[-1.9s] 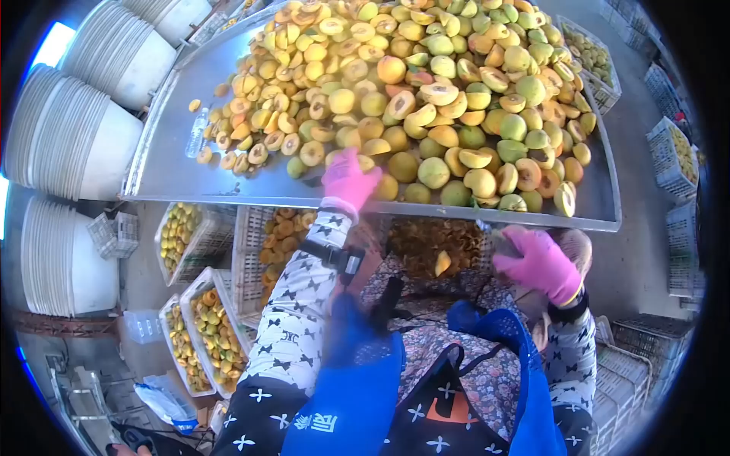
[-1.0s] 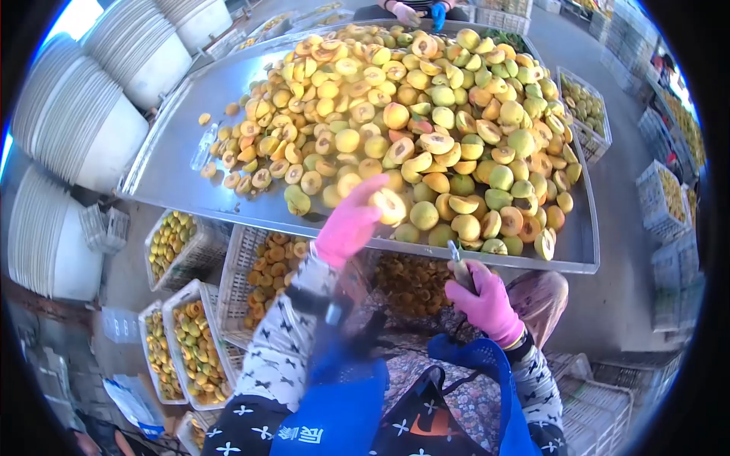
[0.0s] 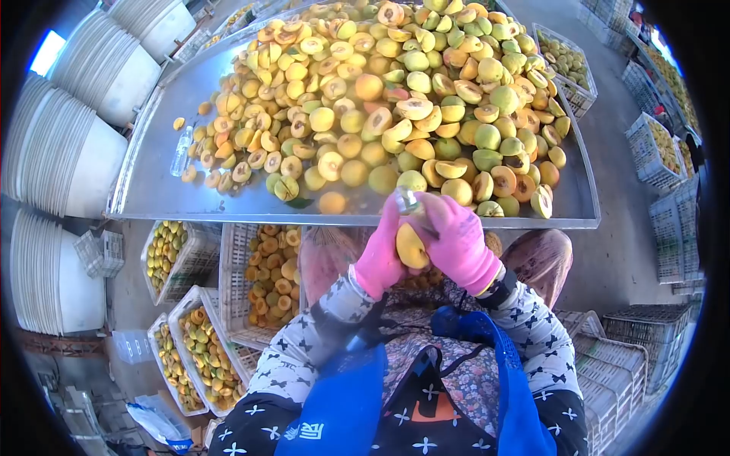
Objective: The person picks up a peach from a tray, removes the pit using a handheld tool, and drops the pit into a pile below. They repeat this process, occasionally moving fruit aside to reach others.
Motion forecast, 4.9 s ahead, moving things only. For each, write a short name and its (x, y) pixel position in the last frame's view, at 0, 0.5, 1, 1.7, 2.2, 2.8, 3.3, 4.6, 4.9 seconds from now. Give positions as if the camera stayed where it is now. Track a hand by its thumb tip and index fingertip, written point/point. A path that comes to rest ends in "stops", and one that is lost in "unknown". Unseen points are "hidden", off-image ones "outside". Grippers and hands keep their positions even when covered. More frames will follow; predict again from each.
metal pitting tool: (415, 211) (439, 205) (420, 222) (411, 233) (403, 245) (419, 259) (419, 264) (427, 189) (402, 254)
yellow peach half: (412, 245) (407, 216) (393, 219) (385, 222) (393, 219) (409, 234) (411, 236) hidden hidden
yellow peach half: (331, 165) (331, 165) (331, 165) (331, 165) (331, 165) (331, 165) (331, 165) (394, 202) (394, 202)
left hand: (406, 213)/(424, 205) (410, 216)/(406, 181) (377, 205)/(387, 183) (393, 208)/(392, 189) (364, 184)/(395, 193) (412, 196)/(429, 223) (411, 203)/(424, 221) (395, 195)/(398, 168) (374, 184)/(389, 168)
right hand: (418, 224)/(417, 200) (420, 231)/(423, 200) (418, 242)/(425, 212) (412, 251)/(418, 232) (393, 274)/(405, 263) (415, 289)/(415, 290) (416, 291)/(415, 291) (407, 207)/(422, 186) (399, 261)/(406, 239)

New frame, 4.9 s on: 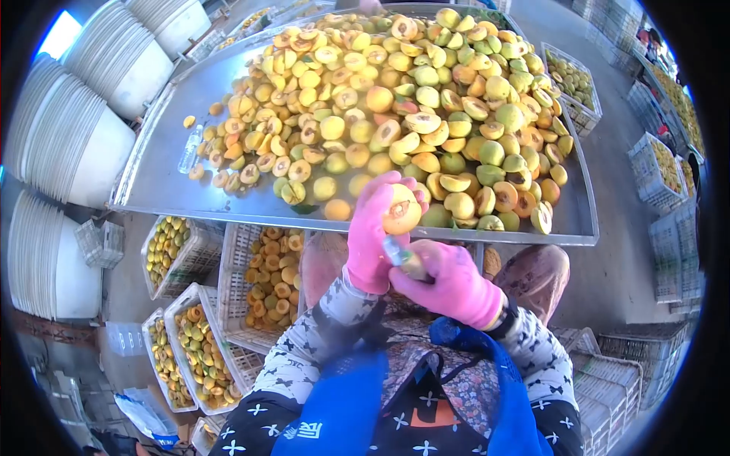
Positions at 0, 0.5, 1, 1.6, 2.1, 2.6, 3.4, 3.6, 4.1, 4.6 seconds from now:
metal pitting tool: (405, 260) (424, 230) (415, 243) (423, 281) (496, 261) (495, 231) (431, 222) (430, 229) (418, 235) (407, 252)
yellow peach half: (399, 210) (401, 216) (406, 214) (372, 228) hidden hidden hidden hidden hidden hidden
yellow peach half: (459, 205) (459, 205) (459, 205) (459, 205) (466, 206) (427, 181) (401, 210) (405, 218) (397, 222) (396, 219)
left hand: (382, 191)/(397, 177) (403, 202)/(401, 181) (382, 185)/(405, 184) (359, 194)/(385, 212) (456, 206)/(483, 194) (442, 196)/(439, 160) (380, 200)/(400, 173) (393, 202)/(410, 184) (408, 212)/(399, 192) (389, 199)/(399, 195)
right hand: (402, 266)/(410, 245) (427, 246)/(435, 228) (410, 266)/(417, 248) (422, 316)/(421, 310) (494, 275)/(502, 263) (479, 254)/(485, 242) (432, 240)/(444, 220) (433, 247)/(442, 224) (412, 259)/(424, 249) (393, 280)/(399, 275)

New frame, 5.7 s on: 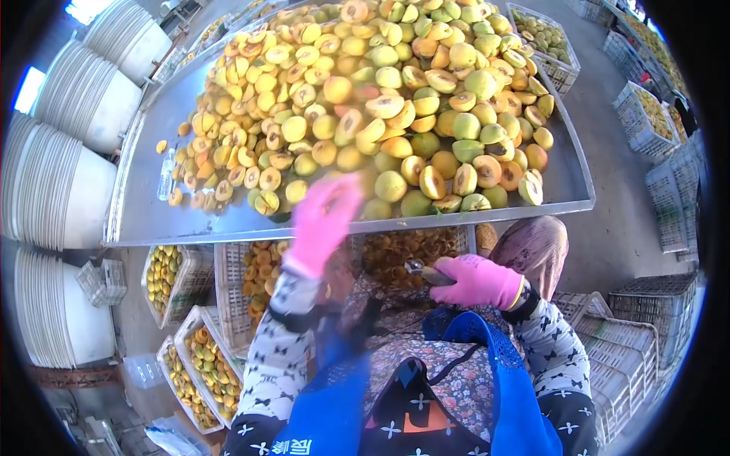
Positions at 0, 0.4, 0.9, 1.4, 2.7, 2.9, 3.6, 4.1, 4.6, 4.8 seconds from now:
metal pitting tool: (430, 274) (466, 260) (428, 229) (408, 257) (428, 270) (404, 252) (393, 255) (390, 257) (386, 273) (394, 281)
yellow peach half: (432, 182) (443, 188) (409, 215) (398, 230) hidden hidden hidden hidden hidden hidden
orange peach half: (312, 214) (312, 214) (312, 214) (312, 214) (310, 206) (318, 217) (373, 245) (371, 239) (368, 252) (370, 255)
left hand: (356, 194)/(352, 177) (442, 195)/(441, 171) (387, 191)/(408, 180) (381, 202)/(397, 201) (317, 211)/(304, 193) (300, 214)/(322, 182) (365, 214)/(382, 204) (347, 202)/(383, 203) (346, 206)/(391, 226) (359, 210)/(397, 234)
right hand: (437, 295)/(444, 281) (466, 278)/(467, 263) (427, 247)/(438, 233) (403, 278)/(411, 263) (431, 285)/(438, 271) (403, 272)/(407, 248) (391, 283)/(393, 257) (392, 275)/(396, 255) (377, 303)/(384, 298) (392, 311)/(389, 310)

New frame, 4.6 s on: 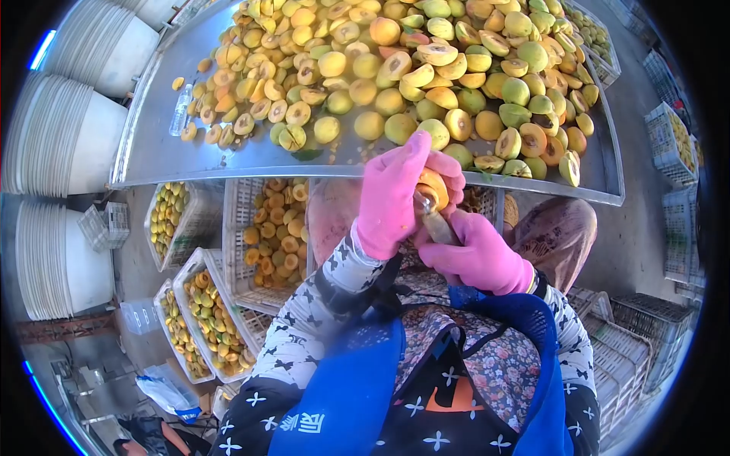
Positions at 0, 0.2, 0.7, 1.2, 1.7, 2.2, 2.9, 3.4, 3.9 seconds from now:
metal pitting tool: (435, 222) (443, 232) (446, 219) (461, 211) (459, 193) (460, 172) (455, 190) (465, 227) (461, 234)
orange peach half: (430, 190) (432, 196) (347, 201) hidden hidden hidden hidden hidden hidden
yellow peach half: (326, 129) (326, 129) (326, 129) (326, 129) (356, 121) (447, 151) (460, 156) (437, 178) hidden
left hand: (410, 135)/(450, 169) (422, 144)/(457, 179) (342, 195)/(355, 170) (286, 145)/(289, 137) (332, 118)/(346, 98) (434, 124)/(450, 120) (449, 127)/(460, 119) (441, 135)/(456, 163) (425, 143)/(412, 108)
right hand: (422, 255)/(427, 251) (439, 266)/(432, 265) (443, 240)/(445, 237) (455, 229)/(460, 228) (449, 217)/(457, 190) (460, 188)/(473, 176) (443, 223)/(449, 211) (460, 266)/(456, 266) (468, 256)/(479, 238)

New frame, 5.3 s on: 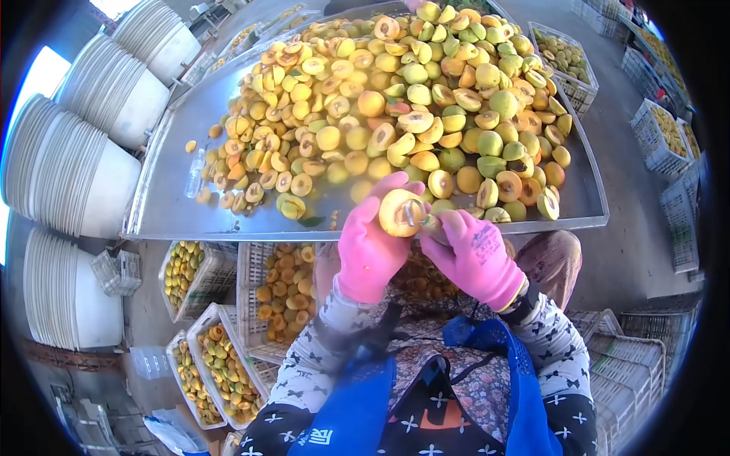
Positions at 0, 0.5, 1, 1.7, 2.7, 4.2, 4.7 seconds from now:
metal pitting tool: (428, 223) (423, 243) (415, 256) (437, 273) (454, 279) (426, 259) (426, 283)
pale green peach half: (401, 213) (404, 223) (406, 229) (422, 244) hidden hidden hidden
yellow-green peach half: (293, 206) (293, 206) (293, 206) (293, 206) (338, 207) (414, 244) (421, 255)
left hand: (367, 197)/(399, 176) (406, 208)/(413, 196) (383, 189)/(415, 207) (432, 201)/(443, 241) (338, 212)/(342, 187) (393, 212)/(419, 221) (411, 210)/(437, 240)
right hand: (429, 238)/(441, 219) (423, 264)/(428, 242) (409, 279)/(416, 265) (433, 303)/(432, 300) (456, 293)/(458, 276) (424, 279)/(438, 266) (417, 311)/(416, 307)

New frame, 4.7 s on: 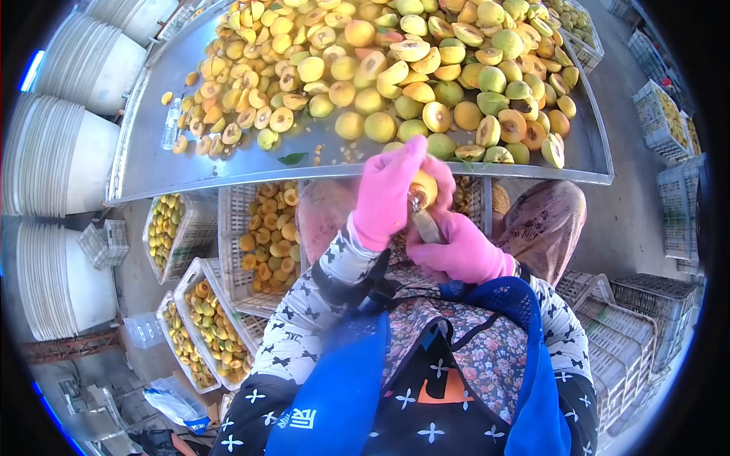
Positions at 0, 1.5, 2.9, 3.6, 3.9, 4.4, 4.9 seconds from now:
metal pitting tool: (424, 223) hidden (422, 198) (412, 208) (405, 219) (405, 226) (414, 231)
yellow peach half: hidden hidden (395, 184) (392, 187) (391, 191) (394, 193) (407, 197)
left hand: (409, 134)/(439, 173) (334, 212)/(341, 202) (376, 164)/(401, 150) (392, 176)/(404, 168) (366, 159)/(399, 167) (370, 161)/(398, 169) (392, 170)/(414, 182)
right hand: (415, 256)/(413, 252) (451, 218)/(443, 201) (417, 219)/(432, 201) (409, 229)/(422, 215) (399, 243)/(404, 243) (394, 247)/(394, 243) (409, 261)/(411, 262)

